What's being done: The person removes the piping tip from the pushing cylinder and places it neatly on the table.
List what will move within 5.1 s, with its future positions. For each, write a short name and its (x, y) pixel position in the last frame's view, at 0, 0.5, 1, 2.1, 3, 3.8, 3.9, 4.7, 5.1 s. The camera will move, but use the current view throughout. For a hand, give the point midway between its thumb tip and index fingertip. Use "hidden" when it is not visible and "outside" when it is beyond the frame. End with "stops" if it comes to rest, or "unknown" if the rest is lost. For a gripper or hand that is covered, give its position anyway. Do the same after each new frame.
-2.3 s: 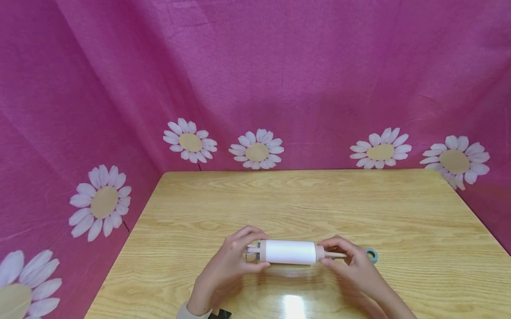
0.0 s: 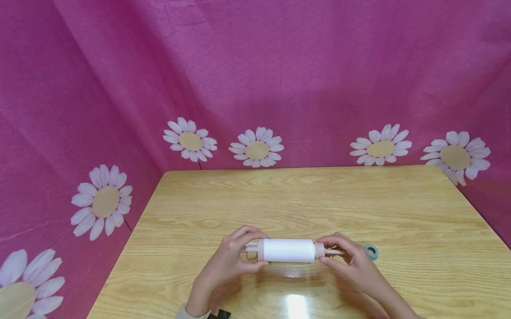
white piping cylinder with beige plunger: (287, 250) (286, 250) (284, 250) (281, 255) (290, 275) (291, 278) (291, 279) (290, 279) (289, 274)
left hand: (271, 248) (270, 248) (268, 248) (267, 254) (274, 270) (274, 274) (273, 275) (274, 274) (273, 271)

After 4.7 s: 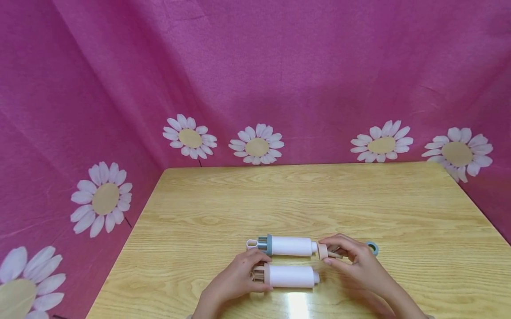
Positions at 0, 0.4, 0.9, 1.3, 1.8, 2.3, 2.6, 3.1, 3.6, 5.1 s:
white piping cylinder with beige plunger: (289, 276) (288, 272) (291, 266) stops
beige screw ring: (323, 251) (322, 251) (322, 251) (323, 250) (315, 249) (304, 251) (303, 253) (300, 249) (298, 249) (304, 251)
beige piping tip: (335, 255) (334, 255) (334, 255) (335, 254) (326, 253) (316, 254) (315, 256) (313, 253) (311, 251) (306, 251)
left hand: (274, 271) (272, 268) (272, 261) (271, 250) (286, 248) (302, 249) stops
right hand: (322, 248) (322, 247) (322, 247) (322, 245) (315, 245) (305, 248) (304, 249) (307, 249) (315, 249) (306, 245)

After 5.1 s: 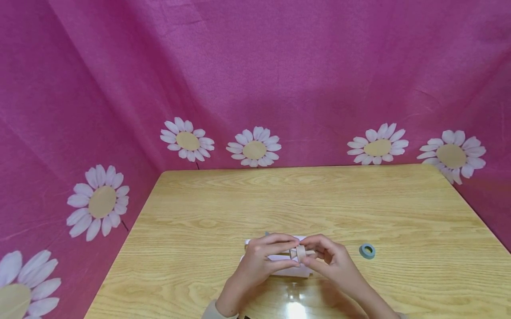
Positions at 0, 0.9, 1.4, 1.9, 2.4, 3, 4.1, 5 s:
beige screw ring: (301, 253) (304, 255) (315, 254) (330, 255) (343, 255) (356, 255) (379, 257) (374, 269)
beige piping tip: (303, 253) (297, 254) (296, 254) (303, 256) (311, 257) (321, 258) (338, 261) (341, 263)
left hand: (300, 250) (298, 253) (296, 254) (302, 255) (311, 256) (320, 257) (336, 260) (339, 261)
right hand: (303, 247) (305, 252) (314, 249) (331, 249) (342, 250) (354, 250) (377, 253) (369, 264)

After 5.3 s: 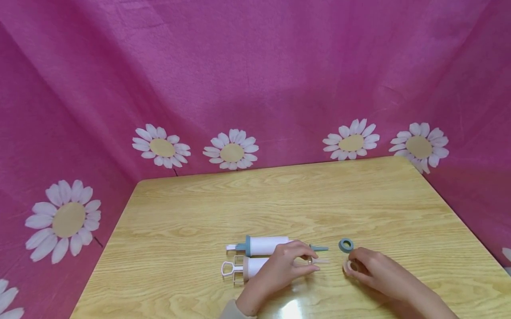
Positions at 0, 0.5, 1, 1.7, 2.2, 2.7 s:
beige piping tip: (319, 261) (323, 267) (324, 271) stops

